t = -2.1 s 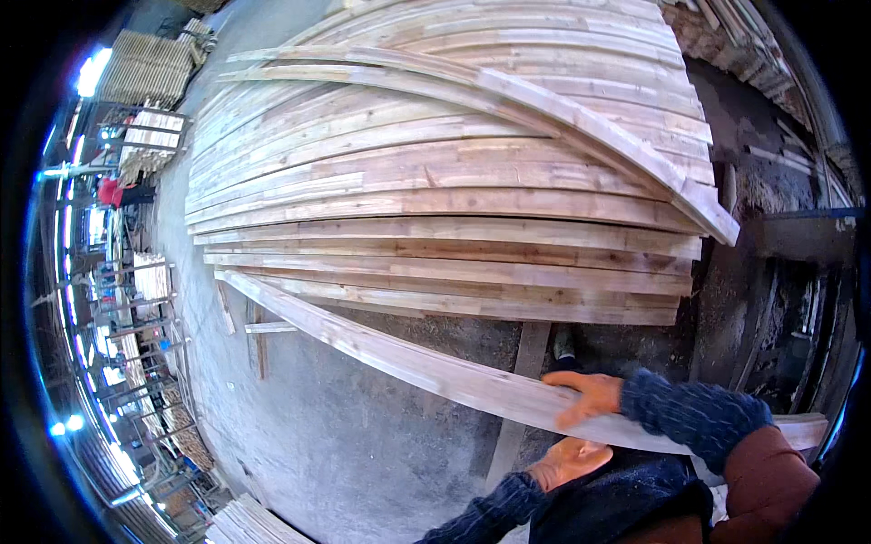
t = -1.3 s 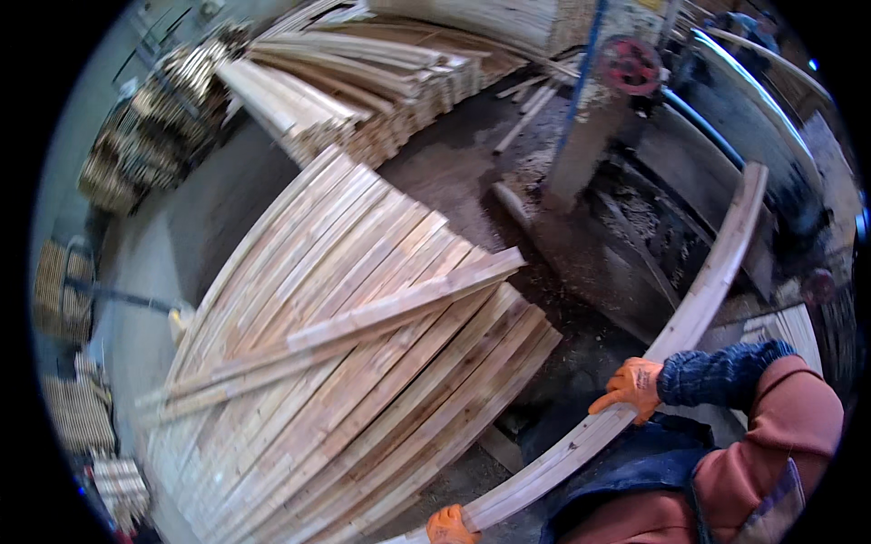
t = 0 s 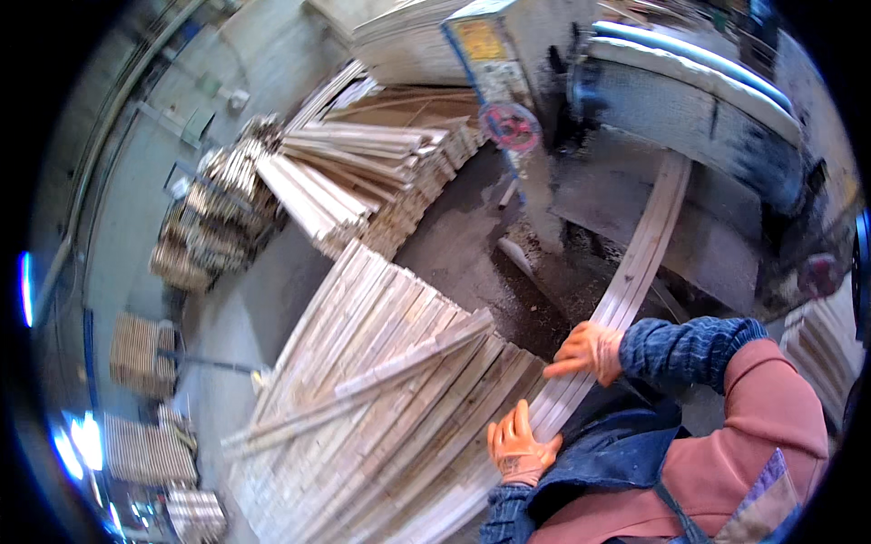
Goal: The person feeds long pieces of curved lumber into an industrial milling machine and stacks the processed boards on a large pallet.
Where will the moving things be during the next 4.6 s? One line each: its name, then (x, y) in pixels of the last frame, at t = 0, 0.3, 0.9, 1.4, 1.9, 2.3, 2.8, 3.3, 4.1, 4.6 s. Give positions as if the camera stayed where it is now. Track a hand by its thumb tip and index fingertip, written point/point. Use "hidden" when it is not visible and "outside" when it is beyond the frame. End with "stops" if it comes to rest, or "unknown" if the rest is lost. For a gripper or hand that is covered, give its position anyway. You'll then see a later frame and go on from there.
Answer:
bundle of long wooden boards: (572, 388) (536, 420) (507, 464) (533, 431) (572, 407) (609, 334) (624, 272) (634, 232) (647, 181) hidden
left hand: (554, 440)/(519, 408) (495, 490)/(457, 464) (559, 442)/(520, 405) (475, 521)/(434, 497) (539, 486)/(497, 460) (521, 496)/(489, 466) (572, 420)/(529, 386) (584, 362)/(549, 327) (512, 463)/(505, 462) (485, 489)/(488, 493)
right hand: (600, 374)/(546, 372) (636, 320)/(583, 313) (598, 381)/(546, 385) (641, 315)/(588, 297) (615, 383)/(552, 385) (639, 307)/(592, 298) (651, 238)/(626, 218) (652, 272)/(659, 239) (665, 257)/(667, 231) (550, 361)/(560, 340)

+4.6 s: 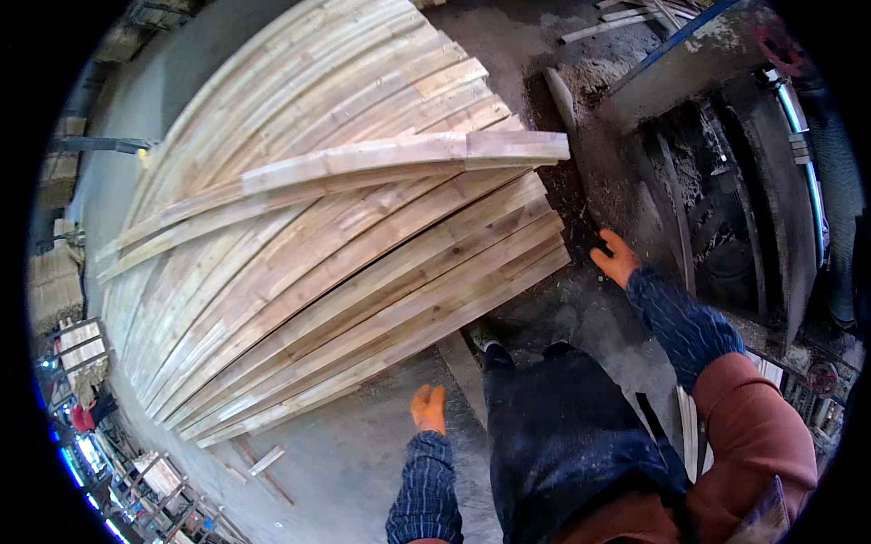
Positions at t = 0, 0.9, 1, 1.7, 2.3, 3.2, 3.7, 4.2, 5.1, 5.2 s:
bundle of long wooden boards: (408, 333) (418, 320) (418, 323) (359, 444) (574, 401) (705, 304) (738, 295) (689, 307) (665, 418) (685, 406)
left hand: (436, 386)/(437, 390) (348, 344)/(370, 331) (348, 349)/(370, 334) (463, 473)/(455, 448) (402, 446)/(389, 414) (572, 416)/(578, 386) (590, 466)/(602, 445) (580, 435)/(567, 405) (573, 465)/(562, 435) (609, 447)/(604, 409)
right hand: (595, 251)/(607, 228) (581, 218)/(583, 214) (582, 216)/(585, 219) (532, 441)/(507, 380) (689, 387)/(657, 347) (718, 341)/(738, 316) (755, 286)/(752, 249) (729, 315)/(743, 296) (761, 302)/(768, 267) (751, 321)/(752, 299)

